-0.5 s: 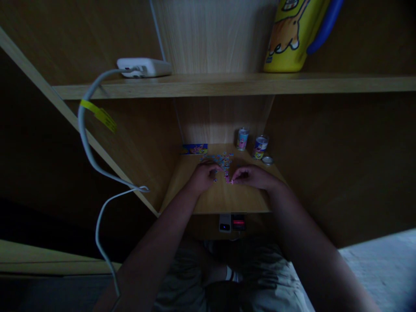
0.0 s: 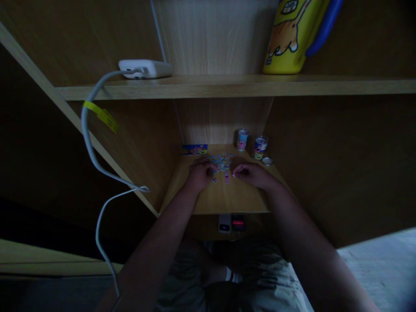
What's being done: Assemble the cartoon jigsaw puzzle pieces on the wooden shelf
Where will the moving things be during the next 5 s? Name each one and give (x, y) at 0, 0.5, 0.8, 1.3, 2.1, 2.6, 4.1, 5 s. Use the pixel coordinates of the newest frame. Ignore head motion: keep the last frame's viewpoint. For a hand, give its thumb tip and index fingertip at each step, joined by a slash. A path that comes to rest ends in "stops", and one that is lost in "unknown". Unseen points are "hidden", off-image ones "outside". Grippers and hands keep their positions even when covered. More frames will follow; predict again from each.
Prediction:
pink and white jigsaw piece: (234, 175) (234, 174) (232, 175) (232, 178) (229, 185) stops
left hand: (210, 170)/(216, 171) (207, 171)/(215, 173) (209, 173)/(218, 174) (218, 176)/(227, 180) (220, 179)/(229, 185) stops
right hand: (234, 175)/(234, 176) (234, 175)/(233, 173) (234, 176)/(232, 173) (232, 179)/(232, 179) (232, 186)/(229, 187) (231, 186)/(227, 188) (229, 187)/(230, 188) (233, 183)/(232, 181)

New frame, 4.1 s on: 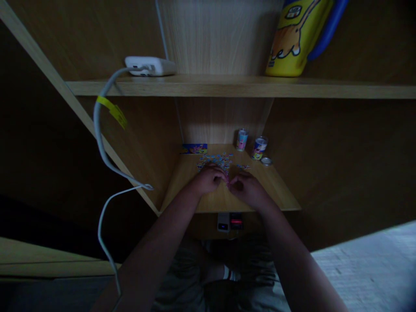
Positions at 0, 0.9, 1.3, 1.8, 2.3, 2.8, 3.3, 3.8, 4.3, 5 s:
left hand: (220, 178)/(228, 184) (221, 179)/(228, 185) (222, 179)/(228, 185) (222, 179)/(228, 185) (219, 173)/(225, 177) (194, 165)/(197, 163) (213, 170)/(216, 171) (214, 170)/(215, 169) (214, 173)/(216, 172) (216, 174)/(215, 174)
right hand: (229, 186)/(230, 187) (233, 182)/(232, 181) (232, 182)/(233, 182) (232, 183)/(229, 182) (232, 182)/(229, 183) (241, 179)/(237, 179) stops

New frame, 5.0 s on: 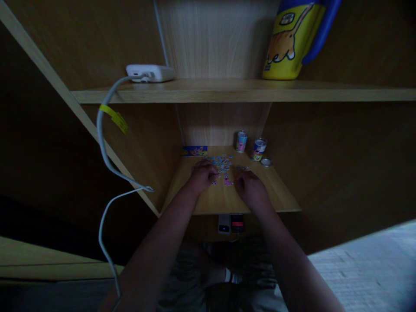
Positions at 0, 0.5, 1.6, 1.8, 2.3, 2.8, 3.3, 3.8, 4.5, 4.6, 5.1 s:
pink patterned jigsaw piece: (217, 175) (221, 173) (233, 177) (235, 175) (232, 180) (234, 177) (232, 176) (231, 179) stops
left hand: (217, 176)/(216, 176) (225, 175)/(223, 172) (229, 177)/(229, 174) (231, 183)/(229, 183) stops
right hand: (240, 181)/(237, 182) (239, 180)/(236, 181) (234, 178)/(234, 178) (235, 176)/(234, 175) (232, 178)/(234, 179) (232, 176)/(234, 175) (232, 176)/(232, 174) (232, 177)/(231, 178) (230, 180)/(227, 181) stops

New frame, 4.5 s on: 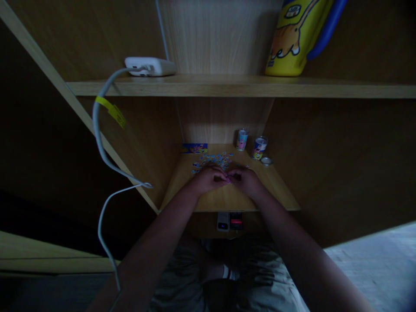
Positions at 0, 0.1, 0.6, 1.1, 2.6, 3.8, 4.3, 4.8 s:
pink edged jigsaw piece: hidden hidden hidden hidden hidden hidden (206, 161) (222, 177)
left hand: (229, 184)/(229, 184) (229, 184)/(229, 184) (229, 184)/(228, 184) (202, 155)/(205, 156) (199, 178)/(201, 173) (195, 161)/(195, 160) (212, 164)/(209, 164) (221, 177)/(223, 177)
right hand: (230, 178)/(226, 179) (229, 178)/(226, 179) (230, 178)/(226, 181) (243, 172)/(236, 169) (240, 175)/(233, 175) (239, 172)/(234, 172) (237, 173)/(232, 174) (233, 177)/(228, 181)

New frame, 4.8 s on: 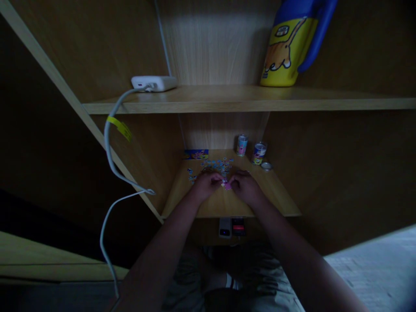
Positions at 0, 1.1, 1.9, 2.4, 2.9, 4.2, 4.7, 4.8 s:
left hand: (221, 182)/(224, 182) (216, 182)/(224, 184) (221, 184)/(224, 183) (223, 185)/(222, 182) (224, 185)/(225, 181) (225, 186)/(227, 188) (207, 177)/(212, 177) (206, 176)/(211, 175)
right hand: (233, 182)/(228, 186) (232, 183)/(227, 188) (233, 183)/(227, 188) (233, 183)/(227, 187) (233, 183)/(227, 187) (233, 183)/(227, 187) (238, 173)/(234, 166) (235, 170)/(229, 164)

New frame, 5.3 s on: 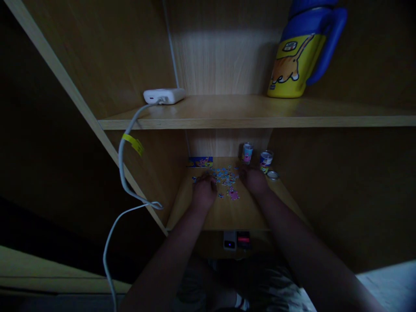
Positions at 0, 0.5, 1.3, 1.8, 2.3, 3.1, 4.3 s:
yellow and pink jigsaw piece: hidden hidden (220, 180) (229, 178) (225, 184) (229, 191) (228, 195)
left hand: (211, 184)/(216, 183) (207, 183)/(210, 182) (215, 185)/(220, 185) (225, 186)/(225, 182) (228, 187)/(229, 183) (231, 196)/(234, 192) (228, 199)/(229, 194)
right hand: (243, 172)/(241, 172) (241, 175)/(242, 176) (242, 175)/(242, 175) (233, 179)/(236, 177) (228, 185)/(236, 183) stops

